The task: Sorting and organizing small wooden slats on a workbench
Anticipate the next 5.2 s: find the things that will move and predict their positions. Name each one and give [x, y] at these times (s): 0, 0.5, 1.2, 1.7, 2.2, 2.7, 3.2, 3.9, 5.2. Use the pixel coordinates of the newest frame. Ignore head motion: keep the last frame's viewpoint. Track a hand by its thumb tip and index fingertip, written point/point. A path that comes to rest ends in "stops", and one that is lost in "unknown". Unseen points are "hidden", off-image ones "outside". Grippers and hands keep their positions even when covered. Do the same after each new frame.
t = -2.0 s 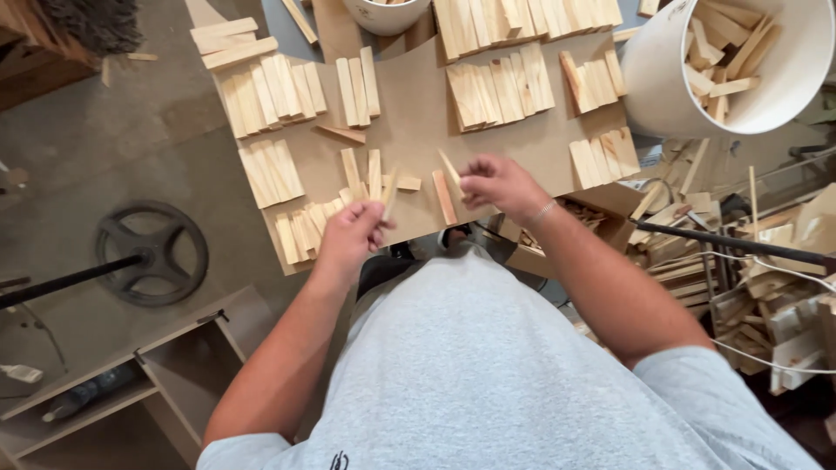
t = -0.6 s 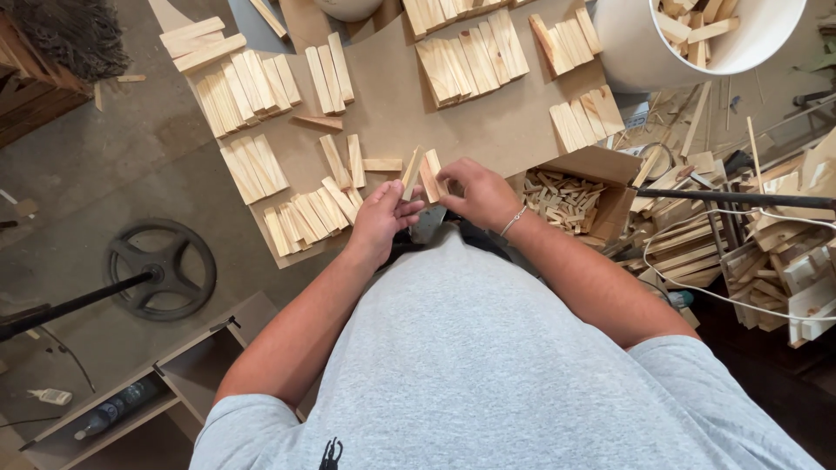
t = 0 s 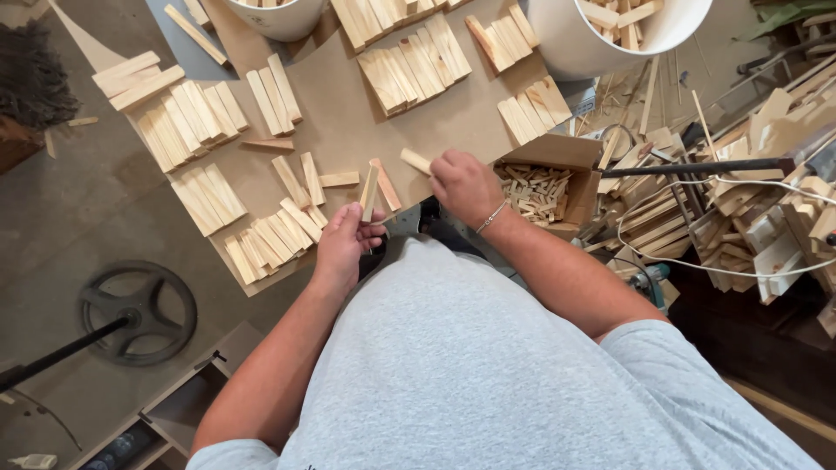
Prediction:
pale wooden slat: [418, 162] [503, 124] stops
pale wooden slat: [370, 192] [374, 188] [405, 159] [392, 180] [395, 181] [408, 170] [491, 137] stops
pale wooden slat: [340, 179] [340, 179] [340, 179] [340, 179] [340, 179] [340, 179] [340, 179] [339, 184] [410, 168]
left hand: [354, 206]/[370, 210] [360, 201]/[376, 206] [403, 207]/[391, 200] [402, 211]/[396, 196] [397, 215]/[391, 201] [395, 221]/[390, 203] [396, 221]/[390, 204] [370, 234]/[364, 229] [402, 219]/[388, 192]
right hand: [432, 177]/[441, 177] [508, 147]/[519, 145] [408, 171]/[414, 179] [401, 192]/[405, 184] [410, 192]/[407, 173] [425, 187]/[429, 182] [496, 155]/[508, 160] [363, 194]/[364, 180] [412, 166]/[419, 162]

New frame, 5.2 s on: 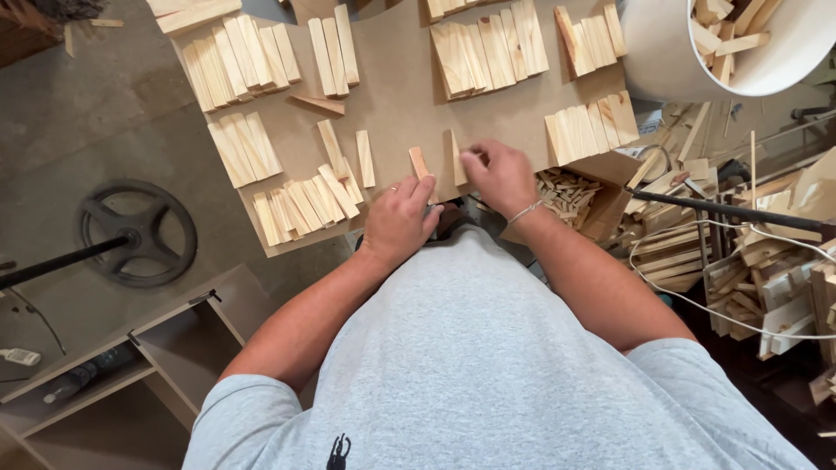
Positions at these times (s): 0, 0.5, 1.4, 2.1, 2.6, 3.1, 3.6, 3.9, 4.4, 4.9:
reddish wooden slat: [421, 167] [423, 170] [423, 172] [412, 177] [412, 177] [412, 176] [411, 176] [410, 174] [404, 179] [402, 180]
pale wooden slat: [457, 157] [441, 172] [435, 173] [450, 151] [755, 85] hidden hidden hidden hidden hidden
pale wooden slat: [366, 158] [366, 158] [366, 158] [366, 158] [365, 140] [424, 169] [429, 168] [425, 175] [426, 173] [525, 149]
left hand: [440, 209]/[433, 180] [437, 208]/[431, 184] [437, 207]/[431, 186] [416, 191]/[397, 165] [370, 170]/[363, 152] [420, 179]/[410, 161] [431, 223]/[418, 187] [431, 207]/[423, 189] [423, 209]/[418, 197] [424, 213]/[416, 197]
right hand: [462, 156]/[469, 153] [442, 180]/[446, 176] [464, 184]/[454, 168] [468, 176]/[469, 157] [749, 60]/[743, 70] [430, 205]/[437, 181] [440, 177]/[447, 176] [435, 189]/[438, 188] [429, 192]/[436, 173] [519, 174]/[528, 173]

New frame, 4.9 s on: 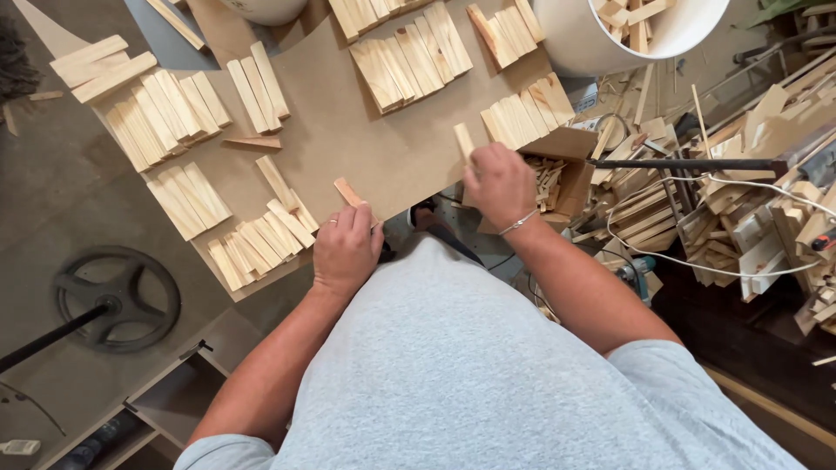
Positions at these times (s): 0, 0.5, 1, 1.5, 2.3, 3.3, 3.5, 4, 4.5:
reddish wooden slat: [351, 198] [365, 193] [369, 190] [377, 200] stops
pale wooden slat: [465, 145] [484, 138] [484, 138] [484, 138] hidden hidden hidden hidden hidden
bunch of pale wooden slats: hidden hidden [509, 125] [509, 125] [506, 127] [406, 119] outside outside hidden
left hand: [379, 227]/[366, 212] [385, 227]/[378, 204] [382, 223]/[377, 198] [377, 228]/[369, 210] [389, 209]/[382, 196] [364, 214]/[349, 204] [347, 199]/[330, 189] outside outside
right hand: [465, 171]/[474, 167] [520, 159]/[527, 160] [478, 184]/[482, 161] [512, 166]/[548, 146] [471, 165]/[529, 117] [392, 161]/[406, 85] [294, 42]/outside [265, 4]/outside [428, 89]/[422, 63]

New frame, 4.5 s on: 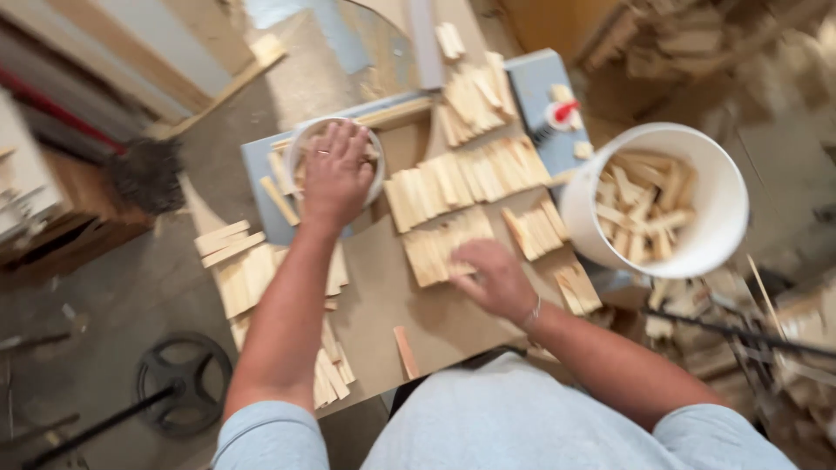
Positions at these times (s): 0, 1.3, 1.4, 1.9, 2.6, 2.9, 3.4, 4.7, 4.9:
knotty wooden slats: [571, 290] [570, 304] [568, 300] [539, 309] [333, 158] [324, 169] hidden hidden hidden
brown wooden slat: [314, 303] [314, 303] [314, 303] [314, 303] [314, 303] [314, 303] [314, 311] [544, 304] [572, 297]
left hand: [366, 167]/[365, 133] [361, 177]/[338, 135] [362, 182]/[342, 136] [339, 191]/[326, 168] [358, 433]/[358, 418] [312, 436]/[310, 426] [299, 370]/[290, 364] [405, 353]/[407, 343] [395, 372]/[395, 367]
right hand: [452, 279]/[449, 258] [556, 328]/[569, 317] [555, 327]/[565, 324] [537, 332]/[549, 320] [346, 170]/[349, 153] [332, 271]/[329, 262] [328, 320]/[332, 316] [544, 321]/[552, 323] [568, 316]/[581, 315]

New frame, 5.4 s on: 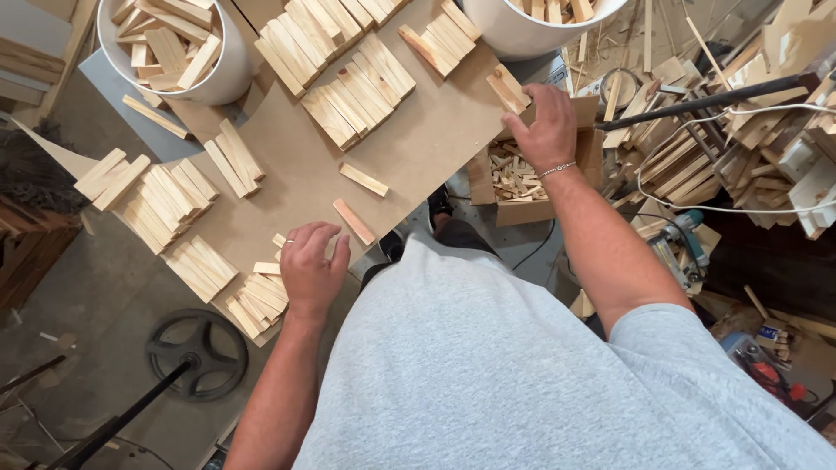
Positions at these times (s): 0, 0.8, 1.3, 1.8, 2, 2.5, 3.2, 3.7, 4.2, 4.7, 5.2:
pale wooden slat: [363, 179] [363, 179] [363, 183] [388, 195] [385, 193] [395, 187] [366, 215] [360, 211] [367, 209] [521, 2] hidden
left hand: [343, 235]/[338, 233] [355, 245]/[344, 236] [371, 246]/[359, 243] [373, 245]/[358, 246] [376, 246]/[360, 242] [378, 246]/[360, 240] [376, 241]/[364, 237] [355, 247]/[351, 249] [337, 280]/[301, 249] [349, 278]/[322, 253] [385, 255]/[377, 241]
right hand: [503, 116]/[524, 92] [465, 132]/[485, 108] [374, 197]/[385, 186] [390, 193]/[398, 185] [387, 214]/[392, 189] [401, 185]/[404, 182] [373, 216]/[376, 215] [368, 232]/[378, 208] [375, 231]/[374, 199] [520, 26]/[523, 9] [536, 272]/[540, 260]

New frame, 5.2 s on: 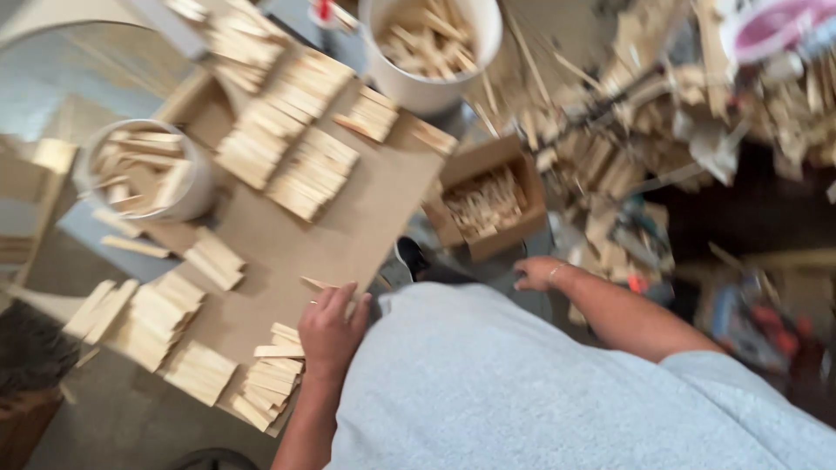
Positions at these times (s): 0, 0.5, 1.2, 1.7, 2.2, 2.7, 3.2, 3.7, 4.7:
left hand: [367, 296]/[356, 284] [432, 285]/[427, 280] [484, 255]/[475, 247] [483, 210]/[489, 194] [483, 224]/[488, 199] [477, 229]/[485, 214] [480, 229]/[487, 212] [491, 223]/[490, 207] [494, 200]/[485, 194]
right hand: [515, 285]/[515, 274] [574, 277]/[577, 274] [534, 231]/[536, 234] [507, 213]/[497, 189] [505, 219]/[497, 196] [506, 222]/[498, 206] [503, 225]/[497, 212] [499, 219]/[496, 216] [492, 192]/[490, 197]

